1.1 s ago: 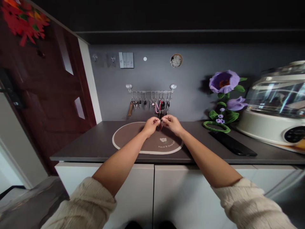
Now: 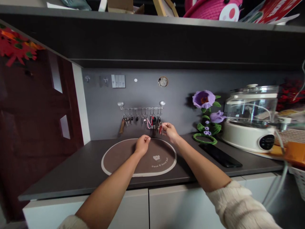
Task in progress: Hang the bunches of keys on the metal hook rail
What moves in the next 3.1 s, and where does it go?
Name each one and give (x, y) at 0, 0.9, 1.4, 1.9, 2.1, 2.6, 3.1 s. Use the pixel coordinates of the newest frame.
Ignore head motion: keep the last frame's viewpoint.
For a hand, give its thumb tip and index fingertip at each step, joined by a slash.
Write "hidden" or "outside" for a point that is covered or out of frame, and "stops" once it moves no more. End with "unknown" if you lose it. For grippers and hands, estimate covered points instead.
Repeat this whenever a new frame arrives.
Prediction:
key bunch with red fob: (161, 129) (163, 118) (162, 119) stops
left hand: (150, 138)/(150, 139) (149, 138)/(150, 141) (148, 139)/(149, 141) (148, 138)/(148, 137) (147, 136)/(145, 131) (133, 160)/(122, 131) (128, 149)/(119, 128)
right hand: (162, 124)/(162, 127) (164, 116)/(163, 116) (163, 118)/(162, 117) (162, 126)/(162, 126) (157, 128)/(158, 128) (148, 152)/(158, 130) (154, 145)/(159, 126)

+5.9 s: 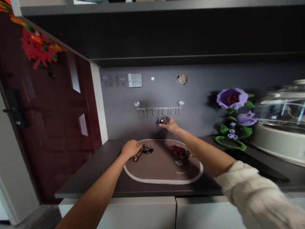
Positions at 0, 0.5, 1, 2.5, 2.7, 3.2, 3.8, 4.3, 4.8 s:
key bunch with pink loop strap: (163, 122) (163, 122) (162, 128) (160, 154) stops
key bunch with long brown pendant: (139, 154) (139, 154) (139, 154) (139, 154) (139, 154) (139, 154) (139, 153) (144, 151) (146, 152)
left hand: (143, 145)/(139, 151) (144, 145)/(142, 150) (144, 144)/(142, 148) (141, 126)/(139, 134) (140, 133)/(140, 135) (141, 143)/(141, 144) (141, 141)/(142, 142) (143, 138)/(144, 137) (144, 139)/(144, 139)
right hand: (160, 125)/(166, 122) (162, 120)/(162, 124) (158, 124)/(162, 127) (162, 125)/(162, 133) (149, 136)/(151, 135) (148, 145)/(147, 145) (147, 143)/(145, 143) (146, 139)/(145, 139) (145, 138)/(145, 138)

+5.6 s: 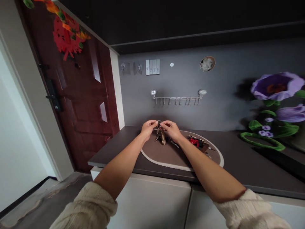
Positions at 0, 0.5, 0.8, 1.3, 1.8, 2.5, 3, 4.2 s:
key bunch with long brown pendant: (162, 135) (161, 126) (158, 113) (156, 112) (157, 114) stops
left hand: (159, 122)/(158, 122) (151, 119)/(152, 123) (150, 121)/(151, 125) (150, 121)/(152, 125) (150, 121)/(152, 124) (157, 129)/(158, 130) (161, 138)/(161, 139) (160, 129)/(159, 129)
right hand: (160, 124)/(160, 125) (161, 117)/(162, 118) (159, 105)/(160, 106) (157, 104)/(157, 105) (156, 105)/(157, 108) (161, 120)/(162, 119) (163, 134)/(163, 133) (162, 131)/(161, 132)

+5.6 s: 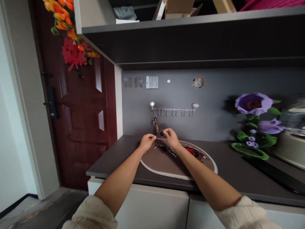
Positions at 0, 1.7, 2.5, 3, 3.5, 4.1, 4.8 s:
small black-headed key bunch: (162, 134) (159, 120) stops
small silver key bunch: (158, 146) (158, 146) (158, 146) (156, 145) (157, 142) (159, 141) (161, 140)
left hand: (156, 137)/(156, 138) (155, 141)/(155, 142) (158, 144)/(156, 144) (157, 141)/(157, 142) (157, 136)/(158, 136) (159, 135)/(159, 136) (160, 136)/(160, 135)
right hand: (164, 131)/(163, 132) (161, 118)/(159, 119) (165, 137)/(164, 138) (164, 141)/(162, 142) (163, 140)/(162, 140) (161, 137)/(161, 137) (163, 135)/(163, 137)

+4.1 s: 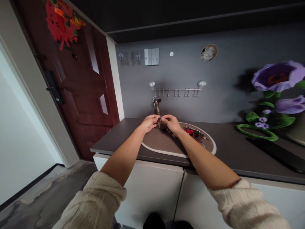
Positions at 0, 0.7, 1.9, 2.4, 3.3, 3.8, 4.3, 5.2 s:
small silver key bunch: (160, 123) (162, 121) (164, 100) (164, 101) stops
key with round black fob: (164, 130) (164, 130) (164, 130) (164, 130) (164, 130) (164, 130) (163, 129) (160, 124)
left hand: (160, 117)/(160, 117) (161, 118)/(161, 117) (158, 122)/(159, 124) (158, 123)/(159, 124) (162, 130)/(162, 127) (161, 129)/(162, 129) (160, 126)/(161, 127) (159, 120)/(160, 121)
right hand: (162, 118)/(162, 119) (164, 117)/(164, 118) (166, 96)/(164, 96) unknown

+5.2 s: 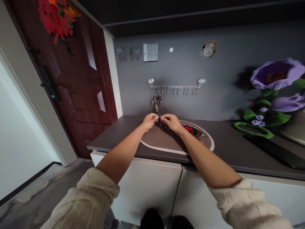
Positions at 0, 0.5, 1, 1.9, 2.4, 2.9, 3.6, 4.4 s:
key with round black fob: (159, 121) (163, 118) (168, 101) stops
dark grey and silver key bunch: (170, 129) (170, 129) (170, 129) (170, 129) (170, 129) (170, 129) (167, 126) (166, 124)
left hand: (158, 117)/(159, 118) (160, 117)/(160, 118) (161, 123)/(162, 124) (162, 123)/(162, 125) (162, 124)/(161, 125) (169, 130)/(167, 129) (167, 125)/(166, 126) (165, 119)/(165, 120)
right hand: (162, 118)/(160, 119) (165, 115)/(164, 116) (171, 100)/(170, 100) (170, 96)/(169, 97) (171, 101)/(169, 101) (172, 120)/(171, 120) (171, 125)/(169, 125) (167, 122)/(166, 120)

